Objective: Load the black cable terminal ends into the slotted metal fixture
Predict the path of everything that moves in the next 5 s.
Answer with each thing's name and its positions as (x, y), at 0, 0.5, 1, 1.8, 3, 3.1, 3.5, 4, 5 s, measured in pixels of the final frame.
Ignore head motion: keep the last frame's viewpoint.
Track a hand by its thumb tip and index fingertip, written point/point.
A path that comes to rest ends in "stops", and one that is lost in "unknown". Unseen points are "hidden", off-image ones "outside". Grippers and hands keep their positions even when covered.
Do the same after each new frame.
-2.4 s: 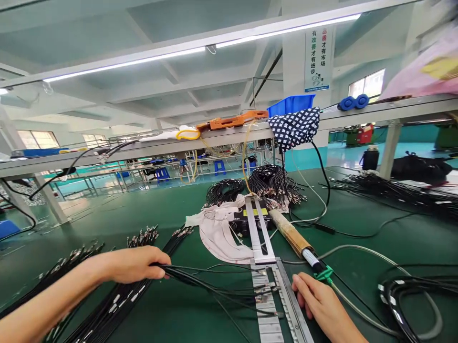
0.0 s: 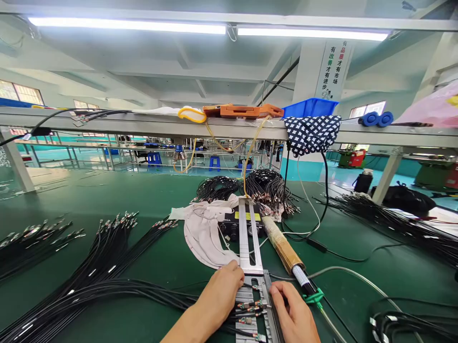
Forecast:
bundle of black cables with metal terminals: (163, 294) (180, 297) (171, 297) (157, 296) (143, 297) (140, 296) (144, 295) (151, 296) (145, 297)
right hand: (272, 287)/(268, 295) (264, 283)/(255, 285) (274, 276)/(264, 277) (269, 282)/(262, 282) (265, 286)/(255, 282) (267, 283)/(257, 281) (271, 278)/(263, 282) (273, 277)/(268, 287) (258, 296)/(250, 284)

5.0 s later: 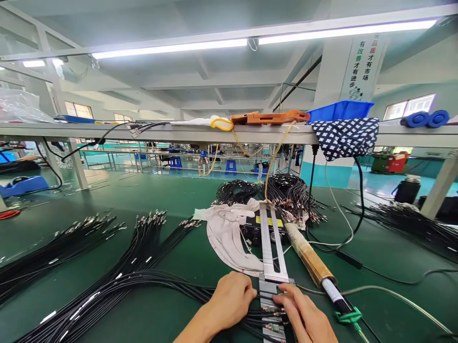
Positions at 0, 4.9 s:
bundle of black cables with metal terminals: (179, 286) (189, 281)
left hand: (253, 291)/(251, 301) (269, 306)/(277, 307)

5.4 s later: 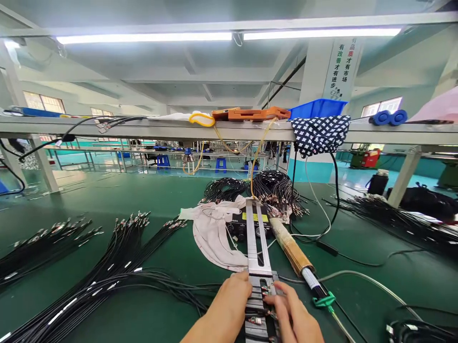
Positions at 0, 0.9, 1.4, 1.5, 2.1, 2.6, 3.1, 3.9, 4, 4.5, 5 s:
bundle of black cables with metal terminals: (175, 285) (174, 286) (173, 286) (170, 285) (154, 288) (149, 282) (149, 283) (167, 286) stops
left hand: (248, 298)/(256, 309) (245, 301)/(252, 298) (240, 294)/(246, 297) (240, 294)/(246, 301) (232, 299)/(244, 303) (198, 325)/(214, 311) (200, 316)/(212, 316) (236, 340)/(240, 334) (242, 317)/(242, 334) (239, 292)/(241, 302) (240, 298)/(242, 308)

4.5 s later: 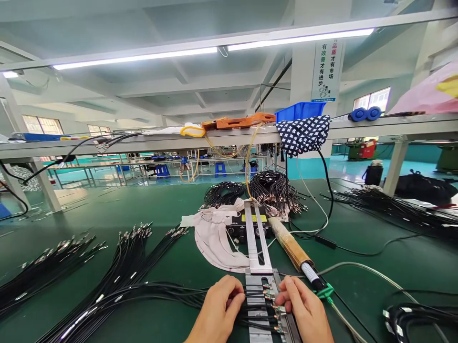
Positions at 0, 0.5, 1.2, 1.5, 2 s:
left hand: (241, 292)/(244, 301) (243, 298)/(245, 307) (245, 297)/(249, 308) (247, 297)/(251, 309) (248, 305)/(255, 311)
right hand: (285, 277)/(278, 293) (281, 279)/(279, 301) (285, 278)/(283, 303) (285, 279)/(283, 303) (272, 290)/(270, 299)

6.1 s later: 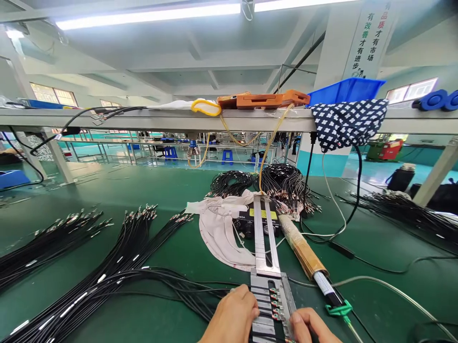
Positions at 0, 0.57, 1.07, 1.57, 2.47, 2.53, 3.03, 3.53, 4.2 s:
left hand: (251, 307)/(256, 319) (253, 316)/(262, 320) (260, 329)/(259, 324) outside/(252, 340) (236, 318)/(241, 330) (236, 317)/(239, 331) (241, 304)/(243, 320) (241, 305)/(245, 321) (244, 320)/(247, 330)

